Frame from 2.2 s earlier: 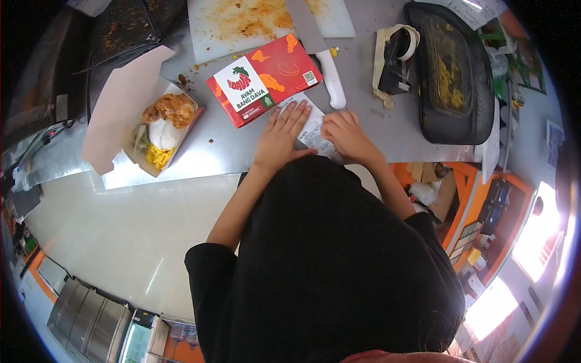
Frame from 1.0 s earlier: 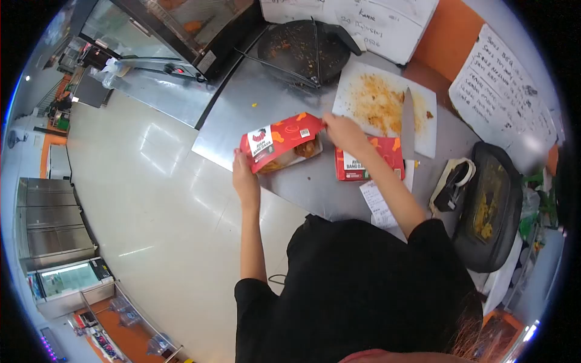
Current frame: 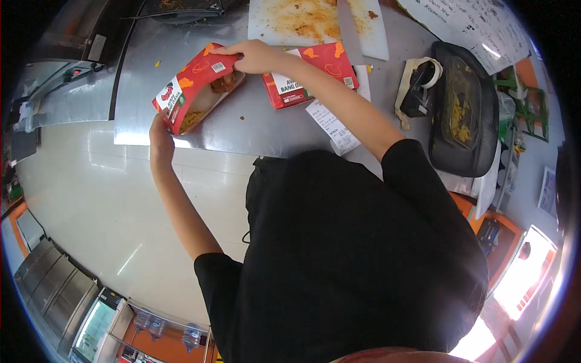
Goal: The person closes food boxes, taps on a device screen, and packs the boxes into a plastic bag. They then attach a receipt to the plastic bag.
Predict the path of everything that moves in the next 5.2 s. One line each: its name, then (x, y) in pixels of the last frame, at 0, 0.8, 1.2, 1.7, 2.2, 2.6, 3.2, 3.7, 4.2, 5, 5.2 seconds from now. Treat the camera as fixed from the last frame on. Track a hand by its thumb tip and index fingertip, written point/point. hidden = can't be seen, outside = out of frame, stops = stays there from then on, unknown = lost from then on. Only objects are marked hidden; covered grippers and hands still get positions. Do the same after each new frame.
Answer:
red chicken meal box: (197, 91) (196, 91) (198, 89) (205, 81) (202, 80) (201, 80) (200, 84) (206, 87) (206, 90) (200, 94) (202, 91)
left hand: (159, 110)/(166, 105) (181, 95)/(173, 85) (199, 126)/(173, 79) (206, 124)/(181, 82) (204, 114)/(189, 82) (208, 114)/(188, 82) (204, 127)/(187, 93) (202, 128)/(190, 94) (203, 130)/(194, 97) (198, 126)/(195, 100) (201, 125)/(203, 102)
right hand: (235, 63)/(209, 50) (211, 87)/(219, 52) (225, 104)/(194, 71) (216, 116)/(219, 110) (229, 85)/(225, 83) (219, 89)/(215, 84) (203, 114)/(201, 97) (204, 120)/(199, 110) (202, 134)/(198, 128) (246, 90)/(218, 77) (245, 84)/(222, 88)

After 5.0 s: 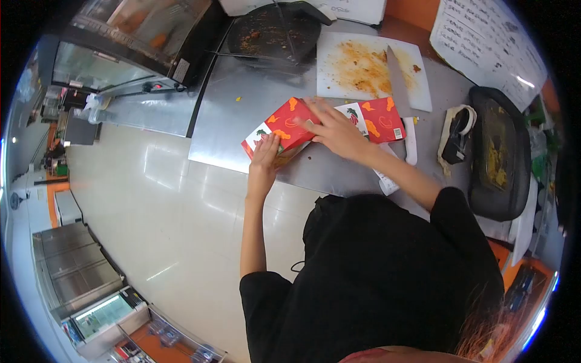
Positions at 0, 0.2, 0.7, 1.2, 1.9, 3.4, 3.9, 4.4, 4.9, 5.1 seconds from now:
left hand: (275, 158)/(277, 135) (278, 157)/(282, 139) (292, 164)/(286, 140) (290, 156)/(281, 145) (293, 136)/(293, 118) (288, 157)/(276, 132) (278, 154)/(278, 133) (281, 155)/(280, 137) (284, 156)/(276, 142) (282, 156)/(278, 142)
right hand: (318, 134)/(298, 121) (317, 129)/(298, 130) (307, 130)/(297, 110) (303, 117)/(303, 102) (300, 123)/(291, 106) (307, 126)/(311, 108) (418, 132)/(419, 117) (298, 144)/(286, 135) (457, 131)/(470, 128) (463, 147)/(459, 149)

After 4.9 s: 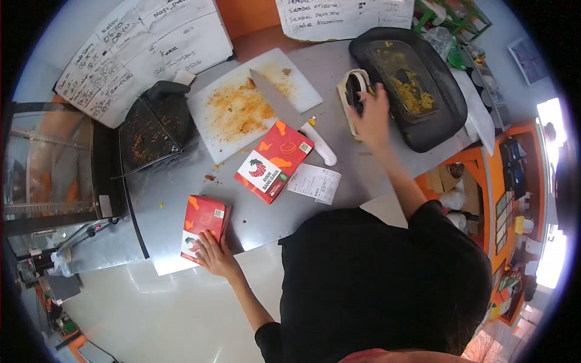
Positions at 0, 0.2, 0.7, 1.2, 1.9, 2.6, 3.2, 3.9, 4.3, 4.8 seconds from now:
red chicken meal box: (204, 227) (206, 226) (206, 223) (205, 222) (205, 221) (229, 180) (291, 170) (468, 170) (489, 118) (467, 77)
red chicken meal box: (274, 161) (274, 161) (274, 161) (274, 161) (274, 161) (274, 161) (369, 149) (458, 144) (464, 115) (467, 91)
white paper receipt: (314, 182) (314, 182) (314, 182) (314, 182) (314, 182) (315, 181) (318, 211) (464, 207) (477, 151) (470, 94)
left hand: (221, 237)/(206, 232) (220, 238)/(208, 230) (224, 235)/(214, 227) (222, 236)/(215, 235) (224, 238)/(214, 229) (244, 209)/(208, 175) (290, 168)/(277, 146) (479, 172)/(468, 150) (498, 113)/(489, 105) (471, 75)/(464, 64)
right hand: (352, 107)/(363, 94) (370, 112)/(368, 115) (372, 134)/(374, 136) (230, 237)/(234, 243) (227, 228)/(236, 220) (331, 180)/(331, 160) (312, 192)/(302, 175) (475, 186)/(472, 172) (490, 134)/(487, 123) (481, 102)/(481, 93)

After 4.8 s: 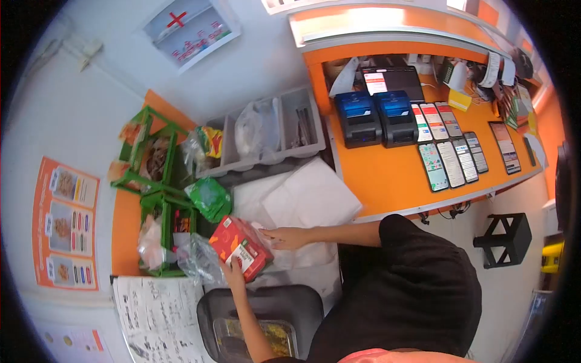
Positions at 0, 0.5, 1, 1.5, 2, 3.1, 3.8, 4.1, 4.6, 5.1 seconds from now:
red chicken meal box: (260, 265) (267, 251) (267, 251) (267, 251) (267, 251) (267, 251) (267, 251) hidden hidden hidden
clear plastic bag: (310, 200) (310, 199) (314, 197) (302, 207) (315, 109) (348, 153) (348, 152) (346, 145) (344, 151) (339, 142)
left hand: (235, 257)/(220, 254) (320, 229)/(297, 217) (323, 216)/(300, 202) (313, 224)/(306, 218) (317, 223)/(311, 211) (344, 181)/(345, 191) (330, 187)/(335, 190) (347, 183)/(343, 186) (330, 184)/(341, 187) (323, 176)/(327, 174)
right hand: (274, 248)/(259, 233) (317, 225)/(311, 211) (322, 222)/(312, 221) (322, 217)/(307, 201) (360, 76)/(339, 87) (353, 194)/(352, 187) (349, 187)/(348, 184) (367, 168)/(360, 163) (398, 85)/(389, 78) (386, 90)/(381, 65)

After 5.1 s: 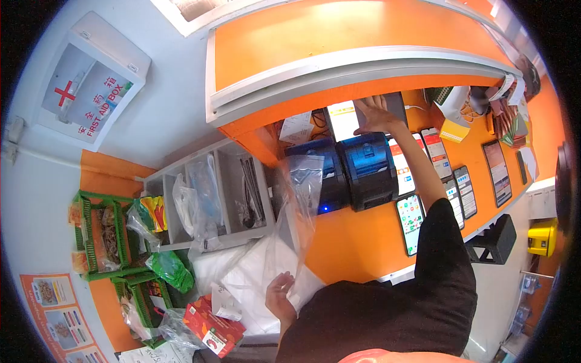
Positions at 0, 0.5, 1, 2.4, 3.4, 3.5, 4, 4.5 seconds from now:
clear plastic bag: (294, 218) (296, 221) (298, 216) (297, 215) (298, 235) (301, 239) (322, 274) (293, 278)
left hand: (274, 288)/(280, 274) (286, 279)/(279, 286) (288, 276)/(281, 283) (293, 274)/(285, 282) (283, 281)/(284, 289) (293, 278)/(294, 284) (295, 311)/(292, 322) (332, 335)/(335, 326)
right hand: (358, 134)/(352, 94) (356, 123)/(354, 95) (352, 122)/(353, 95) (352, 118)/(352, 95) (327, 232)/(329, 224) (311, 282)/(308, 269) (351, 221)/(354, 213) (307, 261)/(299, 252)

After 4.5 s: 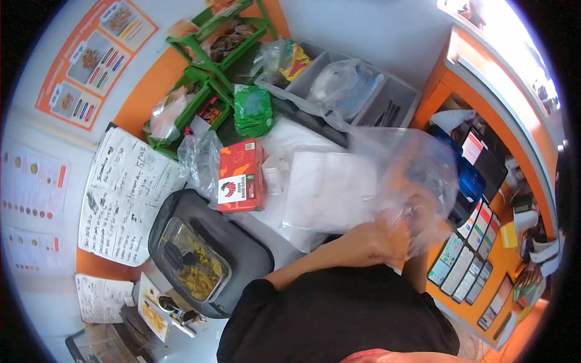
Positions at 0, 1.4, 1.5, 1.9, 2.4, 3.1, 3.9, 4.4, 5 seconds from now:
red chicken meal box: (240, 176) (267, 169) (283, 158) (331, 230) (350, 176) (344, 186) (326, 185) stops
red chicken meal box: (260, 181) (260, 181) (260, 181) (260, 181) (260, 181) (260, 181) (260, 181) (239, 179) (332, 189)
clear plastic bag: (404, 189) (267, 242) (257, 235) (232, 155) (347, 149) (343, 182) (331, 197) (327, 195) (291, 198)
left hand: (388, 262)/(400, 255) (237, 240)/(246, 241) (214, 232)/(228, 227) (282, 188)/(282, 163) (334, 216)/(298, 165) (286, 176)/(276, 161) (333, 239)/(334, 231) (250, 192)/(223, 173) (333, 240)/(303, 193)
right hand: (415, 191)/(413, 181) (300, 173)/(292, 172) (319, 155)/(306, 156) (364, 199)/(333, 196) (368, 163)/(358, 156) (375, 189)/(368, 179) (350, 192)/(345, 184) (356, 219)/(351, 210) (334, 223)/(367, 175)

